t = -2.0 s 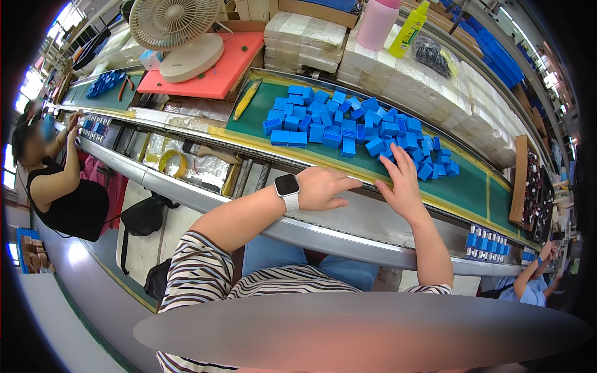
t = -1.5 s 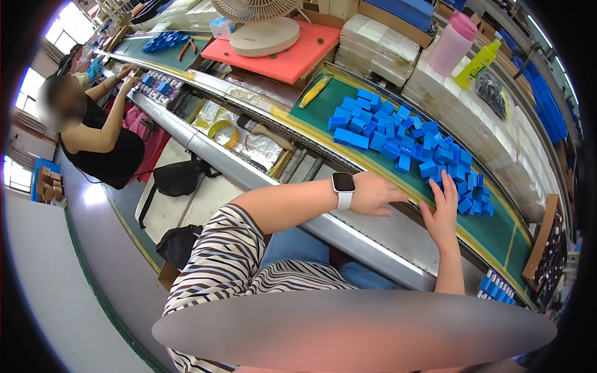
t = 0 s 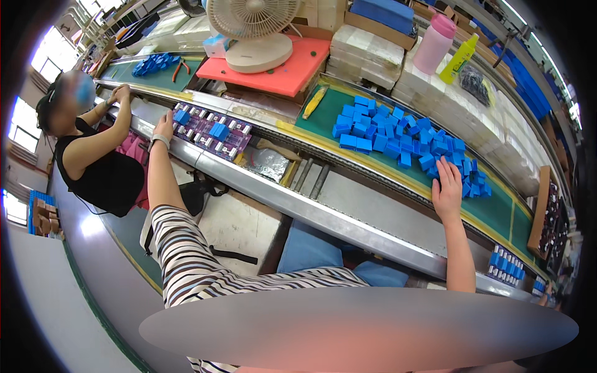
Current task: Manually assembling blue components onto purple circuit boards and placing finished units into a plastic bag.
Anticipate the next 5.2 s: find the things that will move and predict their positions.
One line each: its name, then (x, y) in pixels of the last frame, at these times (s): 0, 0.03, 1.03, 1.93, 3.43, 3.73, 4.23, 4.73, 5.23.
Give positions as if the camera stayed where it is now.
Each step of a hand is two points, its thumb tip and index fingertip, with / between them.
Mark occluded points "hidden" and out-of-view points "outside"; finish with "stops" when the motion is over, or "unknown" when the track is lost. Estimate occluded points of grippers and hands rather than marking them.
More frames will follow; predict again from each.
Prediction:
purple circuit board: (211, 131) (211, 131) (325, 179) (360, 191) (400, 210) (399, 213) (362, 202) stops
blue box component: hidden hidden (446, 182) (416, 213) (440, 232) stops
blue box component: hidden hidden hidden (434, 171) (446, 178) (445, 182) (408, 212) (403, 213) (397, 213)
left hand: (173, 112)/(167, 113) (172, 113)/(166, 113) (240, 144)/(240, 140) (291, 175)/(280, 153) (325, 194)/(317, 166) (346, 210)/(340, 179) stops
right hand: (438, 180)/(440, 162) (437, 180)/(439, 162) (434, 181)/(440, 164) (417, 227)/(422, 206) (444, 184)/(448, 167) (444, 188)/(449, 173) (417, 225)/(417, 205) (416, 223)/(416, 205) (411, 223)/(409, 204)

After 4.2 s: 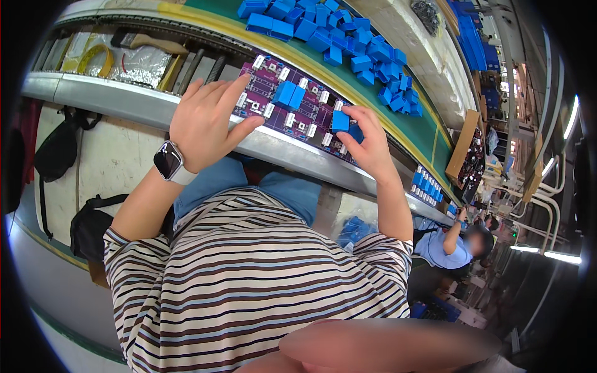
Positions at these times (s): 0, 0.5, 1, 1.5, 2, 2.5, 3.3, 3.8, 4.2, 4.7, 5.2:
purple circuit board: (310, 108) (301, 110) (307, 111) (346, 127) (340, 129) (337, 128) (361, 134) (371, 144) (369, 146) (356, 144) (352, 147)
blue box component: (340, 121) (335, 121) (331, 122) (349, 131) stops
blue box component: (385, 95) (385, 95) (385, 95) (381, 97) (350, 122) (347, 124) (360, 141) stops
blue box component: hidden hidden hidden hidden (398, 104) (398, 104) (392, 99) (396, 99) (336, 119) stops
left hand: (257, 119)/(246, 75) (256, 119)/(247, 77) (258, 118)/(246, 76) (263, 128)/(260, 84) (277, 141)/(275, 98) (277, 140)/(276, 100) (267, 141)/(268, 102) (303, 167)/(309, 129) (320, 179)/(326, 144) stops
right hand: (342, 135)/(344, 112) (341, 133)/(343, 112) (335, 133)/(335, 110) (381, 104)/(390, 90) (355, 133)/(358, 114) (351, 136)/(353, 116) (393, 108)/(401, 92) (396, 107)/(402, 94) (338, 132)/(345, 110) (339, 130)/(344, 109) (334, 132)/(338, 110)

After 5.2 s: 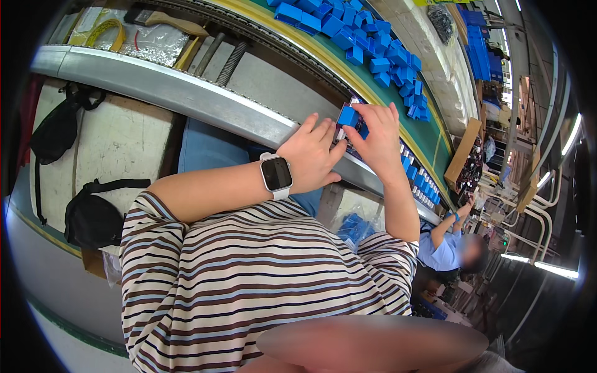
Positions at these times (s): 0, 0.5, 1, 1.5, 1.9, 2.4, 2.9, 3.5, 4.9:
purple circuit board: (369, 145) (411, 155) (422, 178) (435, 189) stops
blue box component: (348, 117) (327, 102) (327, 102) hidden hidden hidden hidden hidden hidden
left hand: (334, 175)/(343, 139) (312, 132)/(323, 96) (329, 99)/(341, 72) (332, 96)/(335, 78) (330, 129)/(334, 113) (322, 147)/(331, 129) (322, 145)/(331, 127) stops
right hand: (348, 128)/(355, 107) (307, 133)/(317, 129) (332, 137)/(341, 138) (404, 163)/(404, 161) (357, 137)/(367, 113) (334, 125)/(330, 103) stops

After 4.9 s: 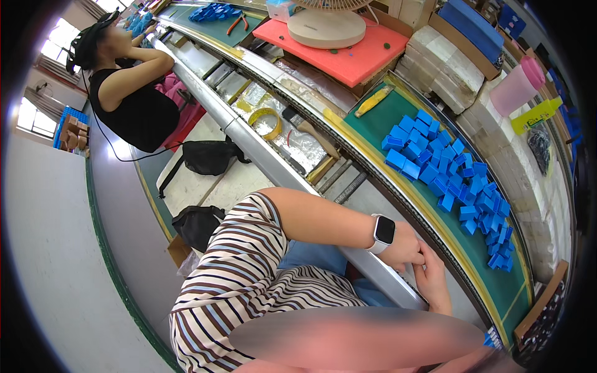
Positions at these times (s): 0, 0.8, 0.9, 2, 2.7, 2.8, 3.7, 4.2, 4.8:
left hand: (398, 271)/(410, 259) (399, 269)/(410, 259) (399, 268)/(409, 259) (401, 268)/(408, 259) (397, 267)/(405, 257) (395, 267)/(404, 258) (403, 261)/(424, 255) stops
right hand: (414, 260)/(418, 239) (413, 262)/(417, 241) (413, 262)/(418, 241) (412, 263)/(416, 242) (408, 262)/(415, 242) (406, 263)/(412, 242) (399, 264)/(405, 255) stops

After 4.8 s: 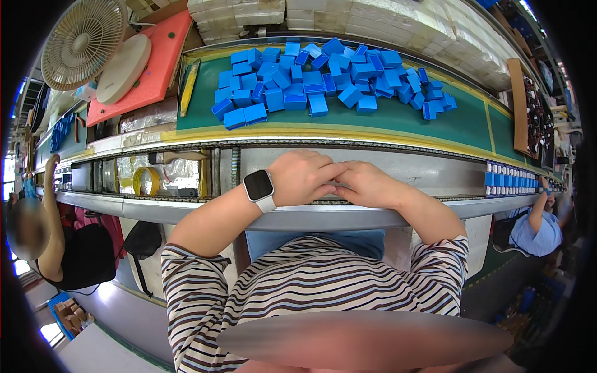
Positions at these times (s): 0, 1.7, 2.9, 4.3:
right hand: (336, 193)/(332, 182) (335, 195)/(330, 183) (335, 195)/(331, 183) (161, 63)/(161, 59)

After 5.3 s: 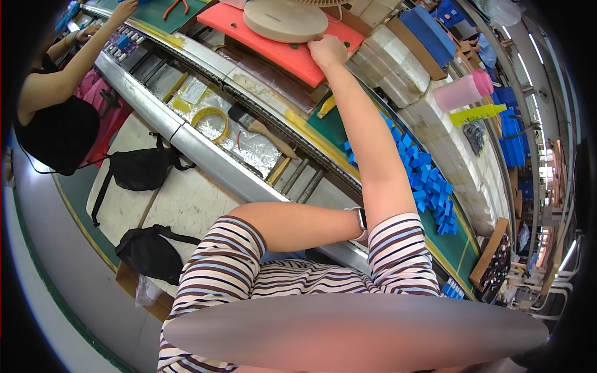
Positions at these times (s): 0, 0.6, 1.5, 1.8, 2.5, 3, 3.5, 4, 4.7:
left hand: (397, 240)/(411, 232) (397, 241)/(413, 232) (378, 245)/(386, 234) (379, 245)/(387, 233) (381, 247)/(398, 232) (385, 245)/(394, 237) (391, 244)/(402, 235) (378, 239)/(396, 229) (377, 241)/(376, 230)
right hand: (311, 43)/(317, 44) (321, 48)/(326, 48) (344, 48)/(343, 45) (349, 48)/(347, 45) (345, 46)/(346, 46) (345, 43)/(343, 41) (316, 52)/(314, 53) (317, 53)/(317, 53) (355, 115)/(355, 114)

